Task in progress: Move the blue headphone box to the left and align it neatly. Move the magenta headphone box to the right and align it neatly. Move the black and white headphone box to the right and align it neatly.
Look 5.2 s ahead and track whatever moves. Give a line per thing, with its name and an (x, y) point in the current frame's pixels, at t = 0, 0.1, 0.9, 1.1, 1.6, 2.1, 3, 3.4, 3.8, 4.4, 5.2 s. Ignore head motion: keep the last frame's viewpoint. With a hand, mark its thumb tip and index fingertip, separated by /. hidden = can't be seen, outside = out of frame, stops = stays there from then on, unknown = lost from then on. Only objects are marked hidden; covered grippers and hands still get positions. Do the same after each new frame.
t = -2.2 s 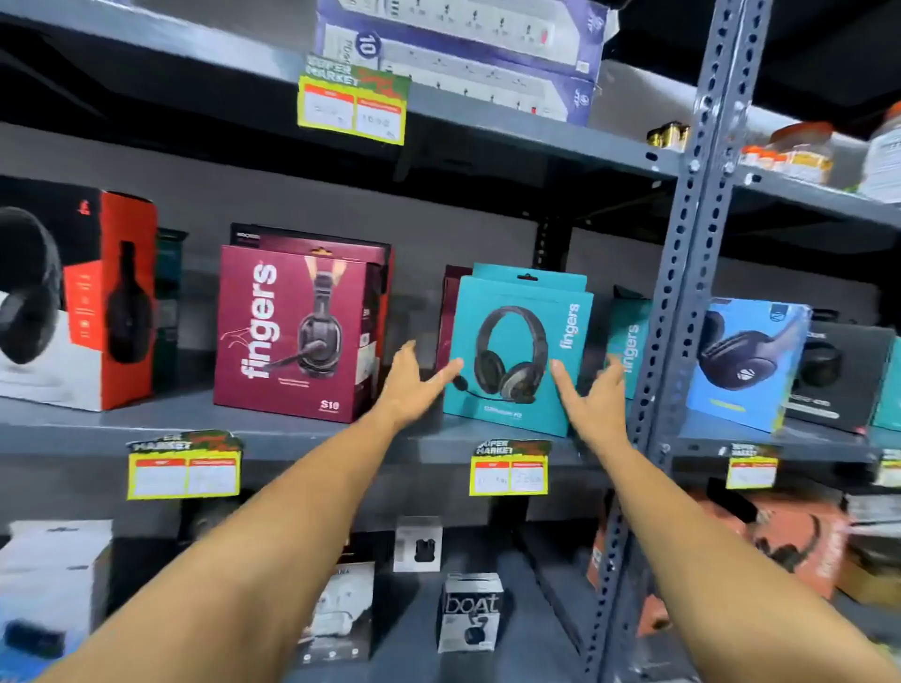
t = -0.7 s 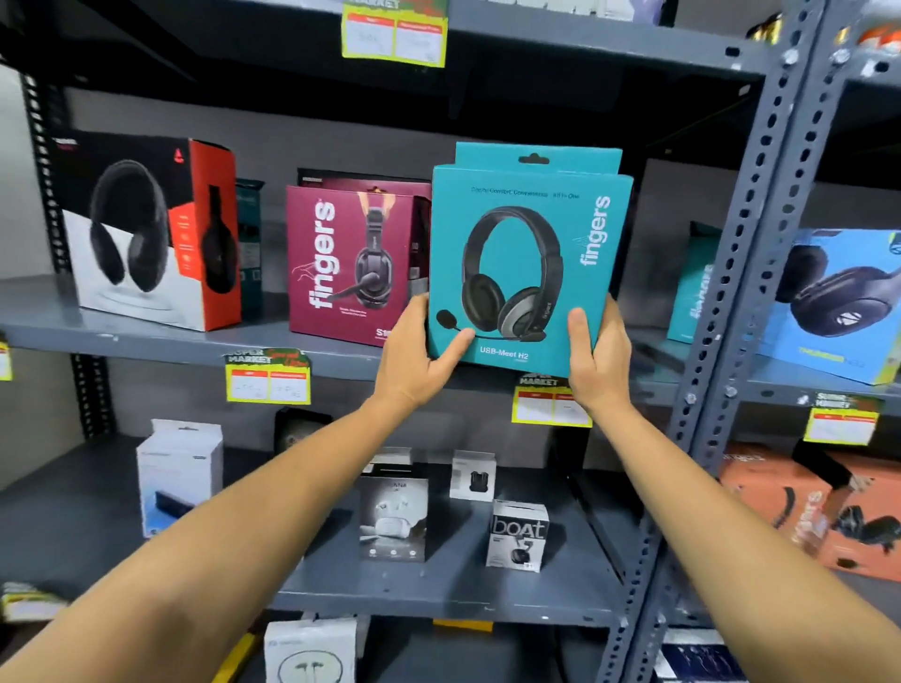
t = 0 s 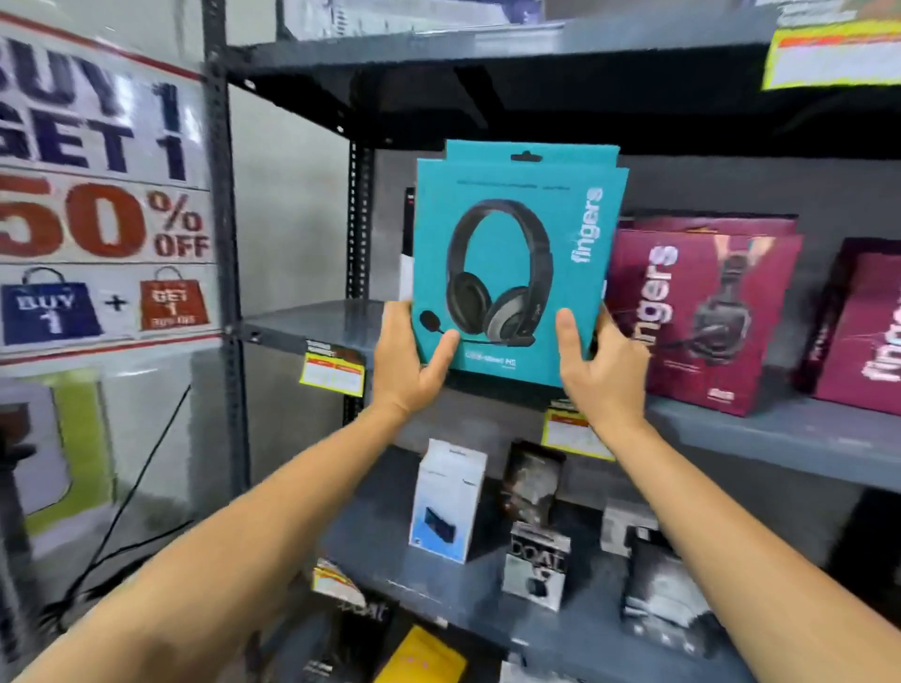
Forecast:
teal Fingers headphone box: (514, 268) (435, 255) (327, 267) stops
magenta Fingers headphone box: (697, 317) (697, 317) (697, 317) (697, 317) (697, 317) (686, 308) outside outside outside stops
black and white Rockerz headphone box: (407, 246) (407, 246) (407, 246) (407, 246) (407, 246) (407, 246) (407, 246) (407, 246) (407, 246) (407, 246) (536, 287)
left hand: (450, 327)/(425, 309) (382, 312)/(363, 296) (284, 308)/(262, 298) (311, 327)/(298, 335) (605, 341)/(577, 321) (641, 344)/(607, 308) outside/(886, 334) outside/(876, 385) (890, 395)/(855, 366) (514, 310)/(494, 303) (473, 319)/(416, 269)
right hand: (562, 310)/(571, 297) (480, 292)/(495, 281) (365, 299)/(388, 308) (408, 323)/(425, 353) (709, 338)/(755, 347) (743, 331)/(770, 333) outside outside outside (596, 349)/(627, 342) (549, 321)/(557, 311)

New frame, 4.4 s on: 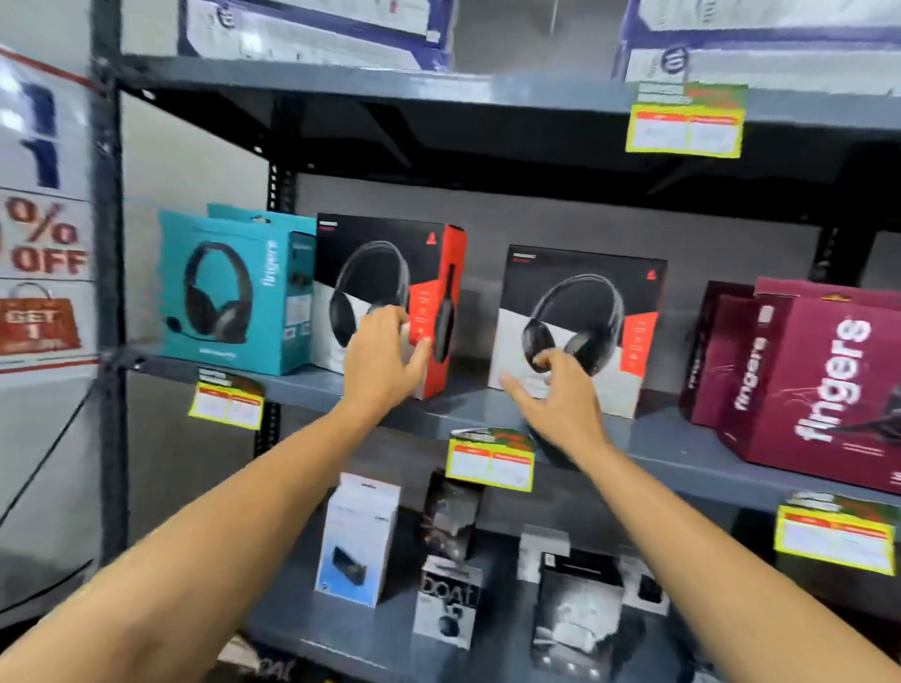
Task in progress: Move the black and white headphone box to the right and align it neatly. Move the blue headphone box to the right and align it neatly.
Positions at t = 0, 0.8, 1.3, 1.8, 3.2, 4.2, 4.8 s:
teal Fingers headphone box: (232, 292) (232, 292) (232, 292) (232, 292) (232, 292) (314, 286) (385, 314)
black and white Rockerz headphone box: (386, 300) (429, 311) (436, 309) (518, 290) (613, 343) stops
left hand: (424, 339)/(405, 332) (386, 347)/(330, 295) (384, 332)/(345, 296) (465, 338)/(414, 295) (374, 382)/(369, 382) (302, 349)/(254, 315) (356, 342)/(348, 326)
right hand: (502, 378)/(532, 371) (461, 350)/(470, 340) (483, 334)/(484, 337) (547, 328)/(562, 320) (475, 396)/(496, 402) (319, 335)/(375, 311) (379, 337)/(422, 331)

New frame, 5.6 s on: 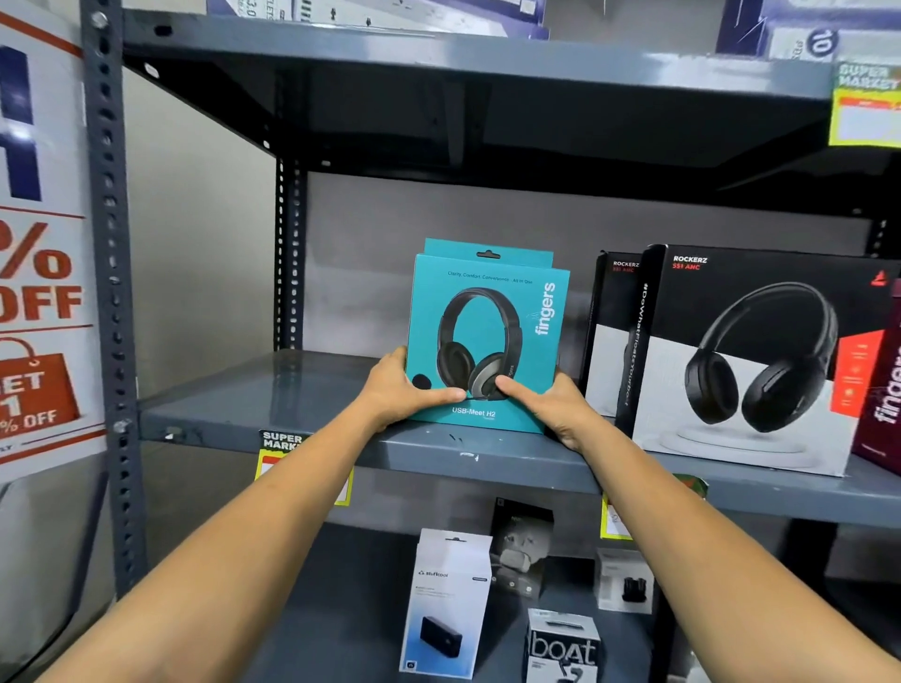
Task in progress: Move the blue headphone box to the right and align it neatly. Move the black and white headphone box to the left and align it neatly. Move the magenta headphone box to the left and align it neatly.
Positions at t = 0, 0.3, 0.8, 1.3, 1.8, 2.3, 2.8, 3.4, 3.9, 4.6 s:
teal Fingers headphone box: (486, 341) (480, 340) (456, 335) stops
magenta Fingers headphone box: (884, 387) (884, 387) (884, 387) (884, 387) (884, 387) (884, 387) (884, 387) (884, 387) (883, 380) (867, 378)
black and white Rockerz headphone box: (753, 360) (753, 360) (753, 360) (725, 348) (715, 347) stops
left hand: (466, 391)/(436, 361) (461, 384)/(421, 360) (642, 416)/(587, 394) (687, 416)/(604, 379) (685, 415)/(626, 385) (679, 416)/(631, 389) (677, 415)/(623, 388) outside/(895, 404) outside/(864, 406) outside/(873, 411)
right hand: (495, 380)/(507, 370) (498, 369)/(527, 358) (777, 398)/(802, 407) (765, 406)/(771, 382) (747, 407)/(744, 402) (751, 422)/(742, 393) (749, 422)/(740, 396) outside outside outside

